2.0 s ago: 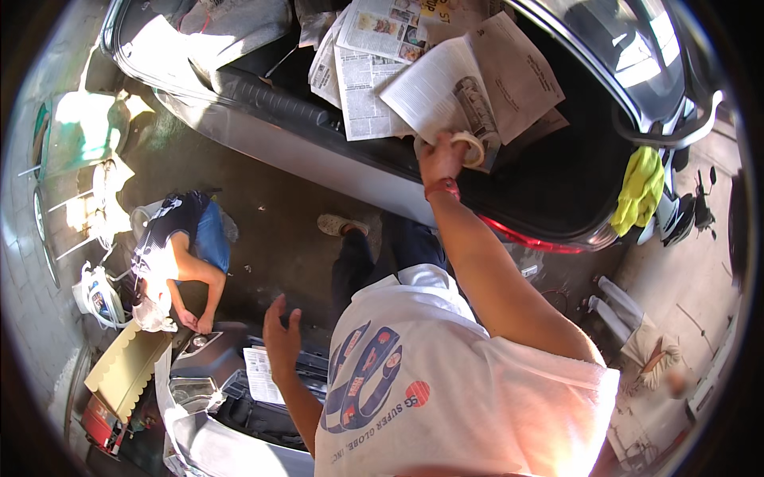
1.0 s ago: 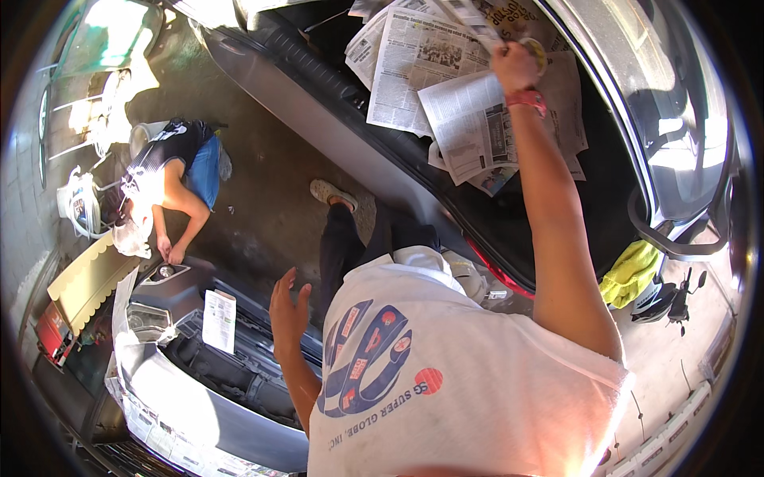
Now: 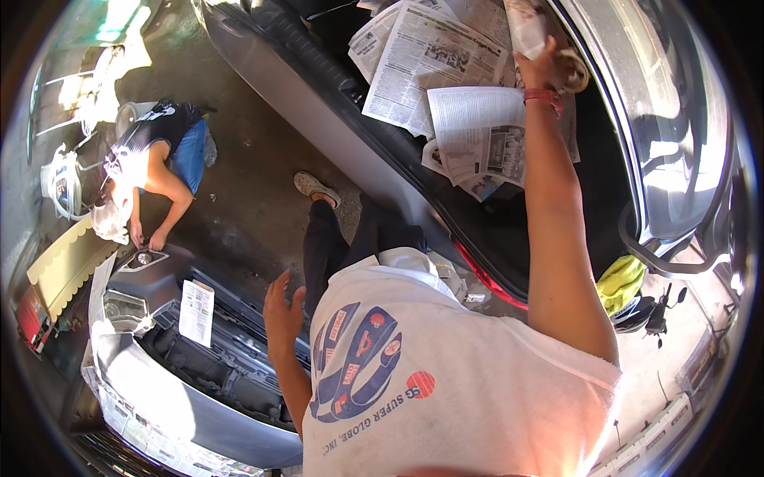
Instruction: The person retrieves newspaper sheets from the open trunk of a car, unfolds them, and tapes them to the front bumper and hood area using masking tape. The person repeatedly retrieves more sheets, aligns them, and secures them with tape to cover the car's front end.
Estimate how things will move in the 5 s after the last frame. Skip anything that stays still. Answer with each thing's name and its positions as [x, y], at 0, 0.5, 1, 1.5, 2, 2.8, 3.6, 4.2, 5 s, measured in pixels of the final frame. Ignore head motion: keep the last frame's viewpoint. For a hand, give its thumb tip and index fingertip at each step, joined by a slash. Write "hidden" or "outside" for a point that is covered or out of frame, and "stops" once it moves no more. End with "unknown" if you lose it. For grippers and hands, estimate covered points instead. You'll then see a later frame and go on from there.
masking tape roll: [571, 72] [560, 166] [521, 121] [527, 115] [522, 135] [532, 154] [99, 306] [248, 248] [224, 328]
large newspaper sheet with colour photos: [481, 187] [481, 187] [481, 187] [481, 187] [524, 198] [403, 187] [167, 333] [188, 328] [191, 332]
folded black-and-white newspaper sheet: [477, 129] [498, 176] [487, 183] stops
newspaper sheet with yellow advert: [528, 29] [523, 108] [549, 117] [565, 113] [565, 113] [565, 113] hidden hidden hidden
left hand: [301, 290]/[287, 273] [297, 279]/[285, 260] [296, 274]/[285, 254] [301, 277]/[289, 259] [307, 272]/[298, 254] [410, 242]/[385, 187] [198, 318]/[204, 301] [201, 361]/[200, 354] [203, 343]/[206, 318]
right hand: [514, 51]/[547, 35] [539, 159]/[547, 139] [494, 125]/[504, 107] [508, 130]/[502, 117] [510, 155]/[507, 152] [470, 187]/[489, 182] [145, 317]/[134, 300] [225, 280]/[230, 224] [218, 343]/[219, 333]

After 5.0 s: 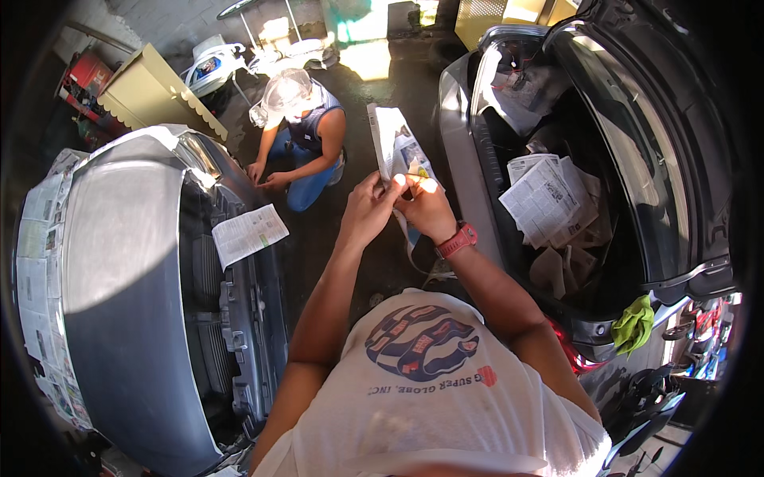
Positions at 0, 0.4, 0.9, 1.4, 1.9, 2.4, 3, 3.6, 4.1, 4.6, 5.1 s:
masking tape roll: [424, 185] [428, 179] [403, 184] [407, 184] [441, 178] [508, 169] hidden hidden hidden hidden hidden
large newspaper sheet with colour photos: [401, 161] [380, 170] [359, 172] [358, 181] [400, 158] [489, 141] [569, 184] [559, 262] [490, 414] [345, 385] [436, 332]
single newspaper page with bold headline: hidden hidden [331, 156] [322, 175] [373, 140] [470, 120] [563, 160] [556, 194] [539, 239] [556, 220] hidden
left hand: [394, 177]/[394, 179] [365, 191]/[370, 194] [365, 194]/[366, 190] [338, 187]/[311, 176] [407, 180]/[404, 184] [474, 151]/[479, 158] [542, 186]/[541, 185] [548, 146]/[549, 151] [546, 172]/[546, 185] [559, 173]/[558, 178] [498, 218]/[504, 224]
right hand: [385, 198]/[392, 194] [387, 201]/[395, 185] [372, 201]/[380, 189] [386, 193]/[389, 197] [416, 187]/[416, 188] [488, 169]/[488, 171] [547, 182]/[551, 187] [611, 329]/[600, 337] outside [241, 360]/[219, 351] [402, 341]/[398, 349]

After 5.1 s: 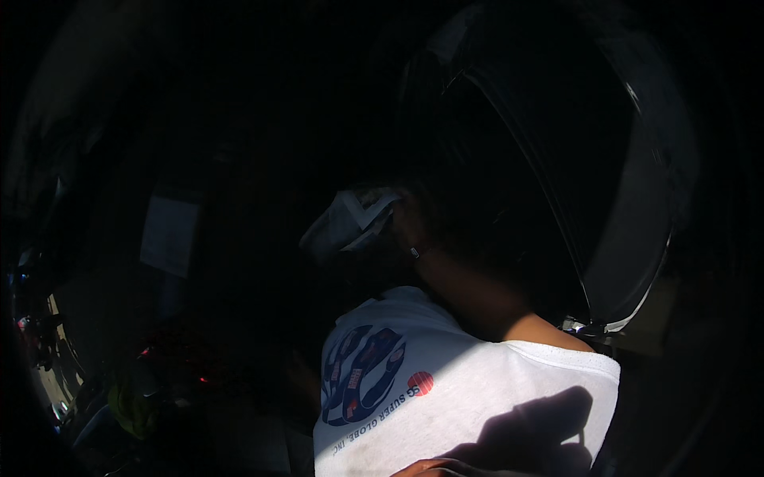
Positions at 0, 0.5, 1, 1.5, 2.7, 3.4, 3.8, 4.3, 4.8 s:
masking tape roll: hidden hidden [329, 295] [260, 148] [360, 30] [465, 79] [419, 119] [360, 184] [400, 41]
large newspaper sheet with colour photos: [355, 221] [264, 292] [238, 292] [167, 235] [280, 75] [366, 36] [388, 36] [408, 3] [404, 33]
left hand: [297, 354]/[285, 350] [249, 346]/[232, 337] [163, 329]/[163, 328] [190, 210]/[197, 198] [244, 87]/[248, 85] [386, 3]/[388, 4] [418, 3]/[421, 5] outside [409, 33]/[413, 40]
right hand: [394, 203]/[392, 197] [311, 273]/[303, 260] [321, 260]/[317, 264] [216, 209]/[214, 166] [338, 41]/[352, 49] [453, 71]/[468, 90] [413, 105]/[418, 121] [381, 170]/[390, 190] [385, 32]/[413, 50]

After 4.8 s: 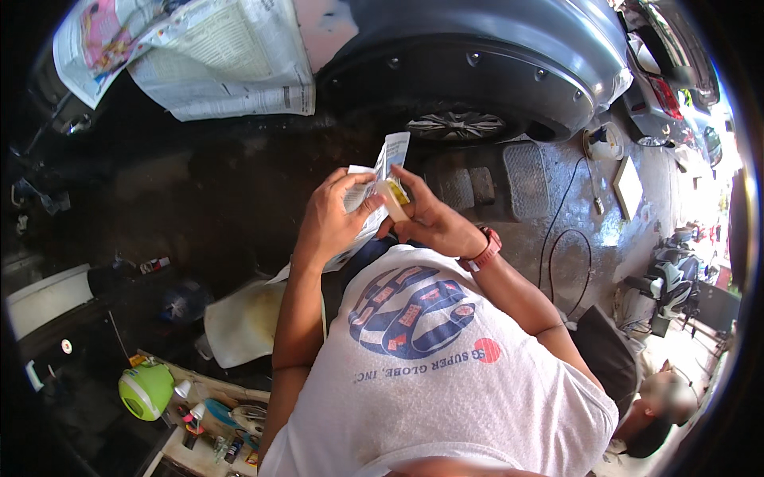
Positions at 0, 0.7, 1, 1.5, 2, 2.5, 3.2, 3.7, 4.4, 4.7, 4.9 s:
masking tape roll: [395, 197] [409, 182] [397, 162] [368, 142] [433, 164] [385, 146] [401, 122] [417, 97] [412, 76] [392, 86] [383, 83]
large newspaper sheet with colour photos: [368, 203] [410, 182] [356, 190] [351, 190] [314, 178] [278, 179] [290, 167] [417, 126] [330, 168] [320, 171] [320, 182]
left hand: [376, 192]/[369, 182] [377, 178]/[364, 175] [347, 157]/[347, 132] [338, 160]/[336, 148] [220, 142]/[218, 147] [157, 157]/[162, 161] [147, 166]/[138, 151] [302, 150]/[292, 147] [307, 149]/[307, 138] [297, 166]/[294, 156] [292, 175]/[289, 164]
right hand: [397, 226]/[392, 170] [398, 189]/[403, 178] [378, 169]/[388, 167] [341, 147]/[362, 148] [433, 172]/[433, 143] [380, 152]/[373, 125] [368, 151]/[369, 146] [370, 130]/[371, 129] [393, 121]/[371, 73] [375, 117]/[365, 92] [372, 111]/[378, 100]

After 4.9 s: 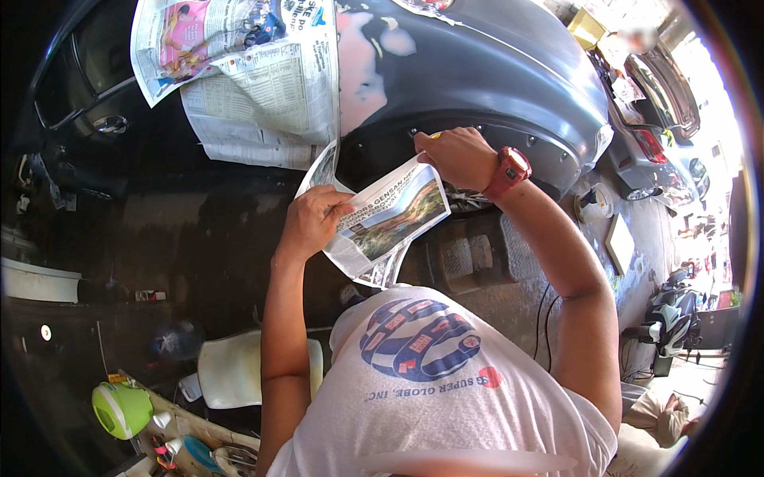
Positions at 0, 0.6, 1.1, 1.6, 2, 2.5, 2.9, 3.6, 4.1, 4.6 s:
masking tape roll: [434, 137] [448, 174] [494, 196] [499, 173] [496, 103] [460, 74] [452, 75] [434, 65] [442, 69] [446, 73]
large newspaper sheet with colour photos: [376, 217] [408, 242] [376, 254] [407, 239] [428, 195] [391, 168] [391, 162] [387, 162] [382, 156] [381, 156]
left hand: [353, 206]/[349, 198] [412, 218]/[392, 180] [424, 236]/[418, 236] [459, 225]/[476, 197] [398, 197]/[394, 188] [347, 165]/[343, 169] [350, 163]/[344, 168] [349, 160]/[336, 163] [356, 167]/[348, 156] [361, 171]/[349, 152]
right hand: [425, 159]/[429, 152] [435, 217]/[430, 205] [490, 180]/[489, 175] [478, 216]/[482, 203] [473, 134]/[474, 127] [433, 96]/[439, 95] [424, 98]/[431, 98] [409, 92]/[414, 90] [416, 95]/[423, 94] [419, 97]/[425, 96]

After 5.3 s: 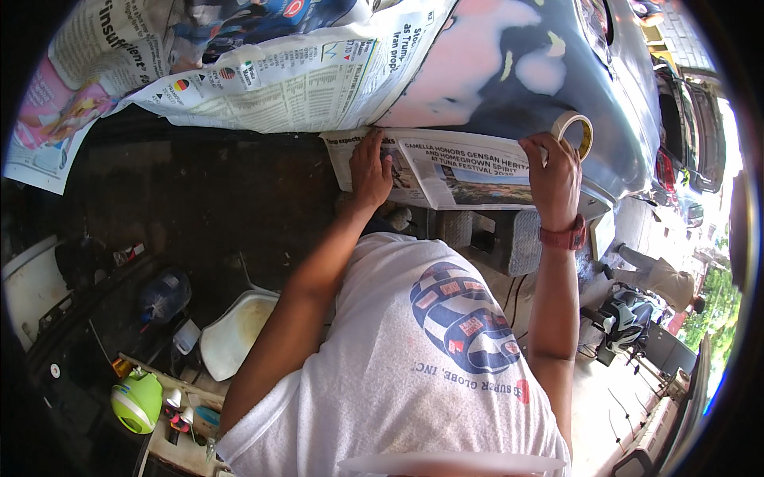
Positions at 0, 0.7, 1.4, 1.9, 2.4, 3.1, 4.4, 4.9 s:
masking tape roll: [572, 137] [572, 158] [566, 174] [569, 170] [568, 166] [572, 185] [568, 177] [561, 223]
left hand: [389, 157]/[382, 130] [393, 155]/[392, 132] [422, 163]/[424, 135] [425, 163]/[427, 135] [452, 179]/[478, 161] [463, 189]/[498, 176] [509, 200]/[524, 191] [448, 182]/[459, 147]
right hand: [526, 143]/[532, 143] [529, 155]/[533, 157] [521, 173]/[526, 160] [532, 163]/[535, 164] [532, 158]/[533, 160] [529, 169]/[533, 175] [537, 161]/[535, 167] [540, 217]/[548, 205]

